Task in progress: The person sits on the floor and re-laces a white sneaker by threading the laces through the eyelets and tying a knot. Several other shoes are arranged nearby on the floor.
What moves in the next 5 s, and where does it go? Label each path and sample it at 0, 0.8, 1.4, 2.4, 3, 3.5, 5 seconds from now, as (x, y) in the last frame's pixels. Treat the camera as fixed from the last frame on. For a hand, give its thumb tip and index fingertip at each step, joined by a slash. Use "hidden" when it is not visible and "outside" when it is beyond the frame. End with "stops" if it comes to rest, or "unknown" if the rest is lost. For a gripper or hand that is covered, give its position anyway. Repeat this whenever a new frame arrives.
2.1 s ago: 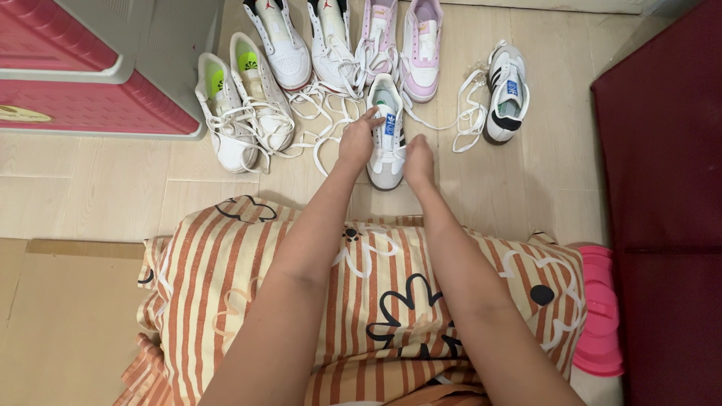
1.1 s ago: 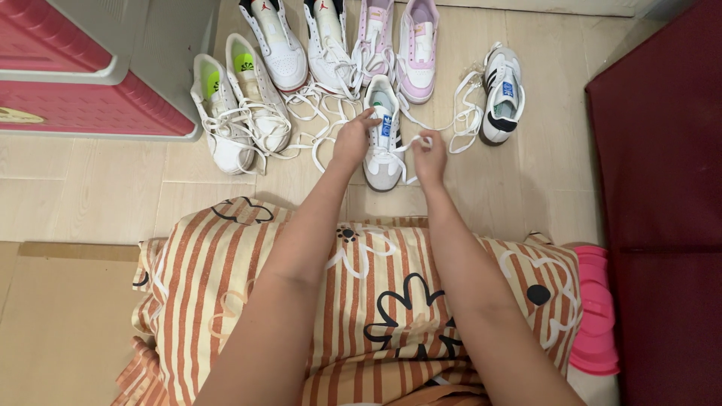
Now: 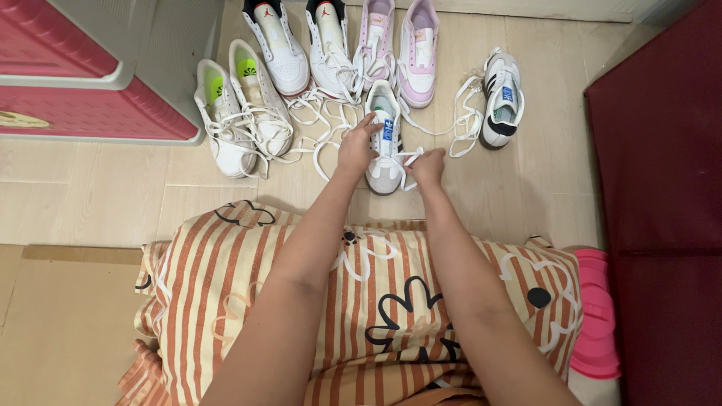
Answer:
white shoelace: (410, 158) (396, 155) (404, 163) (391, 148) (393, 149) (408, 149) (339, 137)
left hand: (374, 159)/(383, 126) (375, 158)/(383, 126) (373, 157)/(382, 126) (373, 141)/(377, 143) (378, 164)/(381, 161) (383, 160)/(382, 155) (279, 110)/(282, 111)
right hand: (417, 150)/(426, 152) (398, 155)/(400, 153) (410, 156)/(408, 160) (396, 152)/(401, 147) (399, 153)/(401, 147) (383, 173)/(399, 153) (374, 176)/(396, 153)

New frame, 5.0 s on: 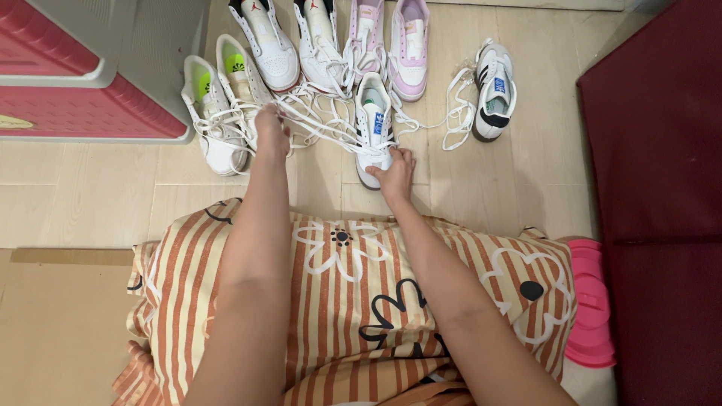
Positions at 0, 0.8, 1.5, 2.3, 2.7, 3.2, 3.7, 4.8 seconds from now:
white shoelace: (333, 133) (337, 135) (329, 137) (331, 138) (331, 138) (360, 158) (331, 141) (332, 138)
left hand: (271, 107)/(275, 108) (374, 154)/(373, 148) (278, 102)/(279, 101) (375, 149)/(377, 143) (375, 154)/(373, 150) (348, 166)/(353, 165) (377, 168)/(378, 153) (385, 149)/(384, 148)

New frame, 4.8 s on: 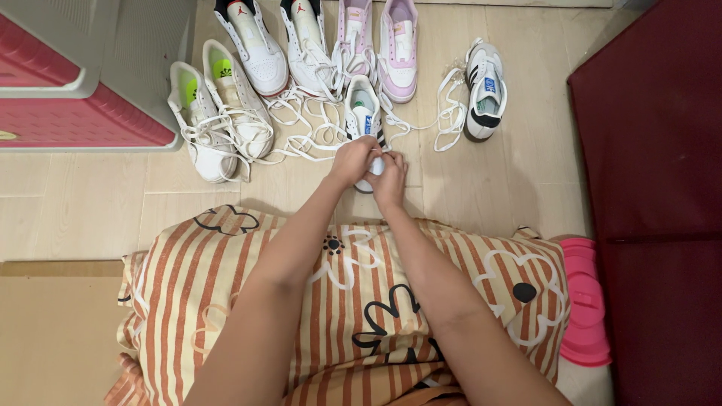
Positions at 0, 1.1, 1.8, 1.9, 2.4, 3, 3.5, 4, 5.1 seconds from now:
white shoelace: (323, 143) (369, 149) (370, 155) (372, 156) (382, 147) (356, 153) (354, 152) (321, 140) (324, 141)
left hand: (377, 153)/(376, 152) (356, 148)/(364, 130) (359, 160)/(369, 140) (359, 160)/(370, 139) (353, 147)/(364, 136) (349, 163)/(346, 161) (350, 160)/(347, 157) (283, 130)/(280, 132) (349, 165)/(344, 162)
right hand: (365, 174)/(377, 155) (378, 155)/(382, 156) (383, 155)/(384, 149) (386, 157)/(385, 153) (396, 146)/(397, 146) (379, 165)/(392, 165) (366, 170)/(380, 158) (368, 171)/(387, 154) (367, 171)/(388, 154)

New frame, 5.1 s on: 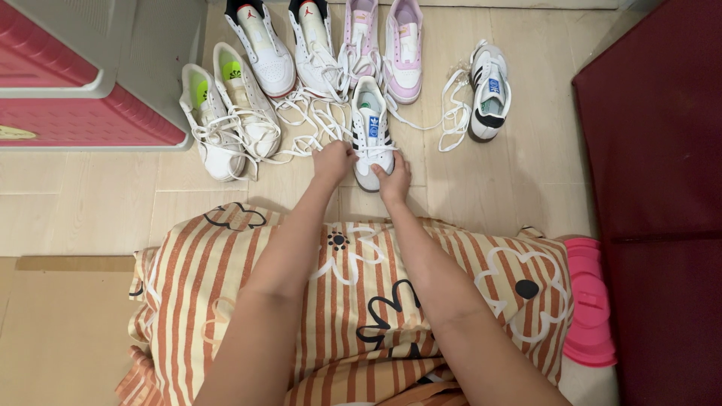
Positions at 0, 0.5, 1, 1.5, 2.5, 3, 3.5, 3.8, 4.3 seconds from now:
left hand: (356, 161)/(351, 158) (304, 136)/(300, 134) (342, 153)/(339, 145) (362, 163)/(358, 162) (361, 159)/(357, 166) (360, 160)/(355, 158) (357, 161)/(355, 161) (356, 158)/(355, 163) (343, 141)/(345, 147)
right hand: (373, 167)/(394, 150) (373, 167)/(394, 151) (373, 167)/(393, 151) (374, 167)/(394, 151) (372, 168)/(391, 150) (373, 167)/(382, 157) (370, 164)/(370, 159) stops

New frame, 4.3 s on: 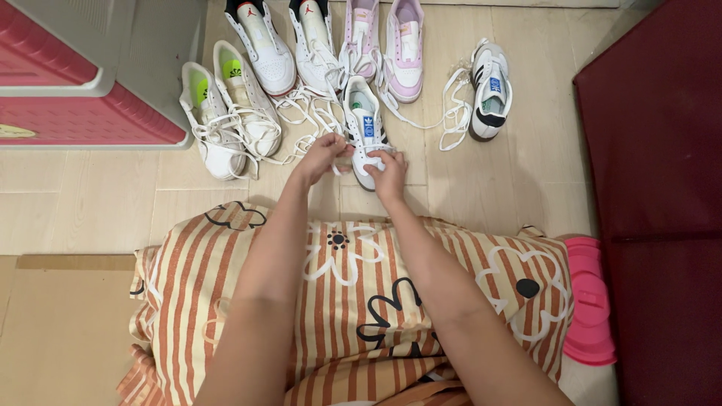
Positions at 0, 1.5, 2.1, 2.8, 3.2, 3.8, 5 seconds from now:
white sneaker with black stripes: (365, 133) (373, 138) (386, 135) (374, 119) (376, 123) (371, 133) (368, 151)
left hand: (343, 140)/(345, 145) (301, 101)/(292, 97) (341, 121)/(334, 122) (349, 144)/(348, 137) (359, 150)/(355, 149) (363, 149)/(354, 155) (328, 105)/(324, 104)
right hand: (365, 170)/(370, 156) (387, 169)/(387, 152) (425, 137)/(415, 130) (397, 105)/(393, 105) (372, 136)/(395, 110) (386, 144)/(392, 122) (370, 130)/(378, 102)

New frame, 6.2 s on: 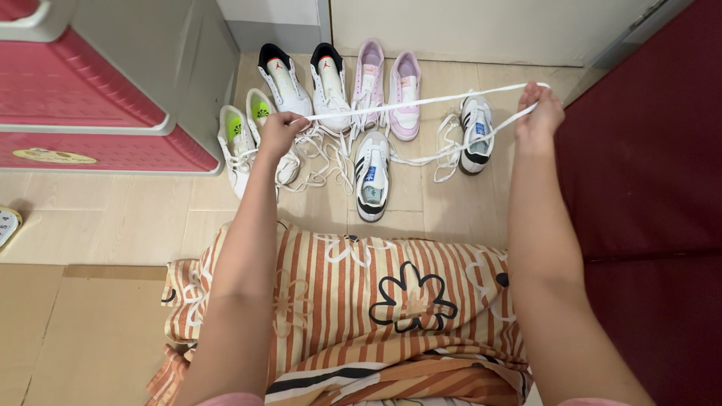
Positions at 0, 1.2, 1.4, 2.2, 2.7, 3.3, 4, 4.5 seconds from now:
white sneaker with black stripes: (372, 176) (372, 176) (372, 176) (372, 176) (372, 176) (371, 162) (370, 158) (373, 156)
white shoelace: (434, 100) (406, 131) (407, 138) (388, 144) (386, 145) (410, 145) stops
left hand: (307, 121)/(307, 122) (360, 139)/(359, 140) (344, 145)/(342, 146) (382, 142)/(381, 132) (384, 129)/(382, 121) (368, 149)/(360, 146) (361, 141)/(361, 141) (364, 141)/(363, 141)
right hand: (548, 89)/(540, 86) (428, 128)/(431, 129) (448, 135)/(452, 140) (396, 137)/(405, 119) (384, 125)/(386, 126) (376, 145)/(378, 143) (375, 140)/(374, 140) (375, 140)/(374, 139)

